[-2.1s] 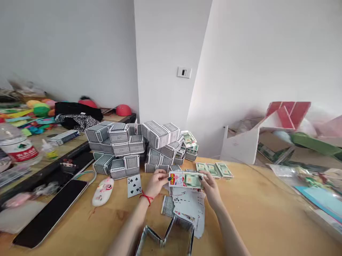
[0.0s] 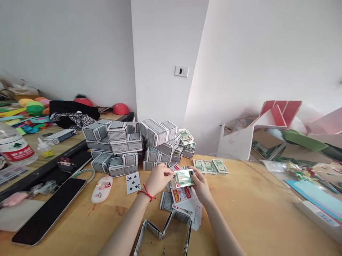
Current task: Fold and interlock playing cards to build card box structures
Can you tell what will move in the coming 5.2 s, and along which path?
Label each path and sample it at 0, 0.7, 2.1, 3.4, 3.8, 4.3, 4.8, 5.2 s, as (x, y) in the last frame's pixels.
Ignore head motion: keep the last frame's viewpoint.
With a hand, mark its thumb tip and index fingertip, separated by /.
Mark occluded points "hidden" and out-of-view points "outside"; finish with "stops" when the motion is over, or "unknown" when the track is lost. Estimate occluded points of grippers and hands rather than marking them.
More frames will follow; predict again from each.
green banknote-print card box: (184, 178) (181, 173) (179, 175) (175, 169) (177, 172) (181, 172) (176, 174) (128, 132)
left hand: (174, 176)/(177, 178) (172, 174)/(176, 170) (168, 171)/(170, 164) (168, 170)/(171, 163) (173, 173)/(176, 165) (176, 177)/(175, 161) (169, 174)/(170, 163) (114, 137)/(108, 121)
right hand: (192, 173)/(189, 169) (189, 173)/(187, 167) (187, 172)/(185, 168) (178, 176)/(181, 164) (177, 180)/(182, 164) (181, 179)/(186, 168) (179, 185)/(182, 165) (202, 174)/(199, 175)

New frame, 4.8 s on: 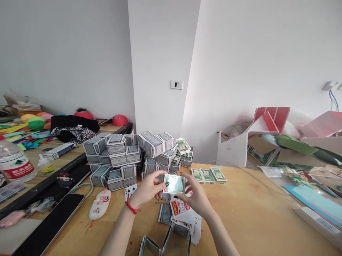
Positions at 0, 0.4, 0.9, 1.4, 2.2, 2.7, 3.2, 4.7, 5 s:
green banknote-print card box: (174, 184) (127, 146) (138, 125) (139, 130) (139, 131) hidden hidden hidden hidden
left hand: (167, 184)/(168, 174) (114, 151)/(109, 136) (139, 121)/(140, 119) (141, 129)/(143, 129) (140, 130)/(141, 130) unknown
right hand: (178, 196)/(180, 175) (200, 183)/(198, 185) (203, 185)/(201, 190) (202, 185)/(200, 189) (202, 185)/(200, 190) (202, 186)/(200, 189) (202, 185)/(199, 190) (203, 186)/(202, 187) (212, 176)/(220, 172)

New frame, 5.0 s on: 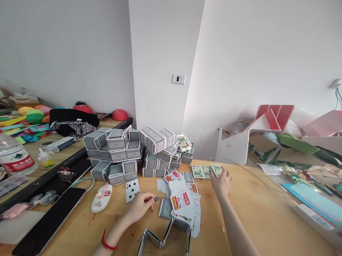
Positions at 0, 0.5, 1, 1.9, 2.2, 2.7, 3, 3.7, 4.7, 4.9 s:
green banknote-print card box: (217, 170) (219, 172) (178, 182) (174, 180) (173, 180) (173, 180) (174, 178) (172, 180) (173, 184) (173, 188)
left hand: (155, 197)/(156, 204) (156, 196)/(157, 201) (174, 182)/(175, 179) (170, 180)/(169, 173) (169, 180)/(169, 171) (168, 178)/(168, 173) (171, 184)/(170, 176) (170, 185)/(172, 178) (171, 187)/(173, 182) (173, 191)/(173, 185)
right hand: (211, 172)/(220, 168) (217, 176)/(224, 175) (185, 177)/(185, 184) (182, 181)/(184, 183) (181, 183)/(181, 183) (182, 182)/(181, 180) (181, 184)/(180, 178) (182, 182)/(179, 175) (182, 182)/(178, 184) (184, 181)/(181, 183)

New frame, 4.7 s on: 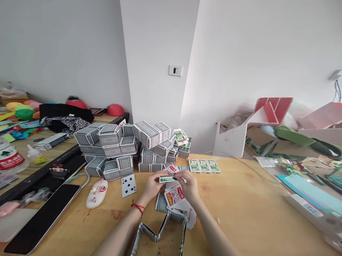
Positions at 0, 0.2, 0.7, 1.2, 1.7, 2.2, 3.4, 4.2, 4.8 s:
green banknote-print card box: (168, 178) (169, 183) (166, 175) (166, 176) (171, 178) (174, 179) (173, 177) (176, 179) (180, 181)
left hand: (168, 181)/(169, 177) (169, 185)/(169, 180) (166, 180)/(166, 173) (166, 178)/(166, 174) (170, 181)/(169, 177) (174, 184)/(173, 181) (173, 181)/(172, 182) (173, 186)/(175, 179) (171, 188)/(178, 179)
right hand: (178, 177)/(174, 178) (180, 175)/(177, 178) (177, 187)/(174, 188) (188, 185)/(184, 184) (178, 181)/(176, 178) (183, 182)/(180, 177) (183, 178)/(181, 173) (186, 178)/(183, 182) (189, 177)/(188, 183)

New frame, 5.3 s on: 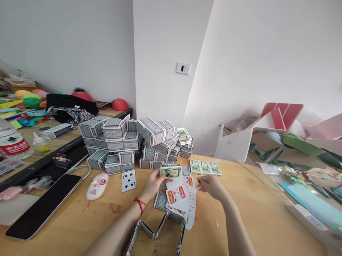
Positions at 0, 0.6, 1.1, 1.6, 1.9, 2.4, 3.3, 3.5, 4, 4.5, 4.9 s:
green banknote-print card box: (171, 171) (171, 175) (173, 176) (173, 175) (172, 173) (171, 174) (170, 179) (169, 178) (169, 175) (170, 179) (174, 180)
left hand: (168, 176)/(168, 172) (168, 176)/(169, 175) (171, 178)/(170, 173) (171, 177)/(170, 173) (168, 175)/(170, 171) (169, 178)/(166, 162) (166, 177)/(167, 165) (164, 177)/(168, 166) (164, 174)/(164, 163) (167, 177)/(167, 167) (168, 178)/(170, 171)
right hand: (202, 182)/(197, 180) (181, 179)/(179, 180) (182, 178)/(180, 183) (183, 177)/(178, 179) (185, 176)/(179, 173) (179, 174)/(179, 168) (182, 182)/(181, 179) (180, 181)/(180, 182) (180, 175)/(179, 173) (177, 180)/(179, 181) (181, 181)/(184, 181)

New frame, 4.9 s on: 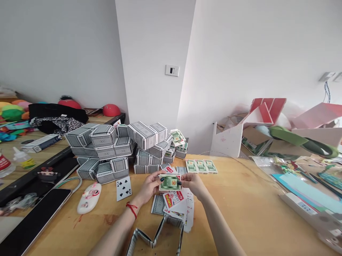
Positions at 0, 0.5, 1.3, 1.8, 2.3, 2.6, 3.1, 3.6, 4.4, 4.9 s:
green banknote-print card box: (170, 182) (158, 174) (155, 176) (155, 175) (157, 176) (157, 177) (158, 178) (159, 178) stops
deck of cards with red and white top card: (180, 182) (187, 176) (187, 176) (187, 176) (187, 176) (187, 176) (187, 176) (187, 176) hidden hidden
left hand: (164, 181)/(166, 173) (153, 173)/(155, 164) (150, 171)/(155, 165) (151, 171)/(155, 165) (153, 172)/(157, 166) (153, 173)/(157, 166) (154, 173)/(158, 166) (155, 174)/(159, 167) stops
right hand: (177, 182)/(180, 182) (193, 177)/(194, 179) (215, 196)/(220, 182) (192, 193)/(193, 192) (192, 202)/(191, 201) (195, 203)/(192, 202) (207, 190)/(206, 191) (195, 196)/(195, 193) (174, 178)/(176, 177) (174, 180)/(174, 181)

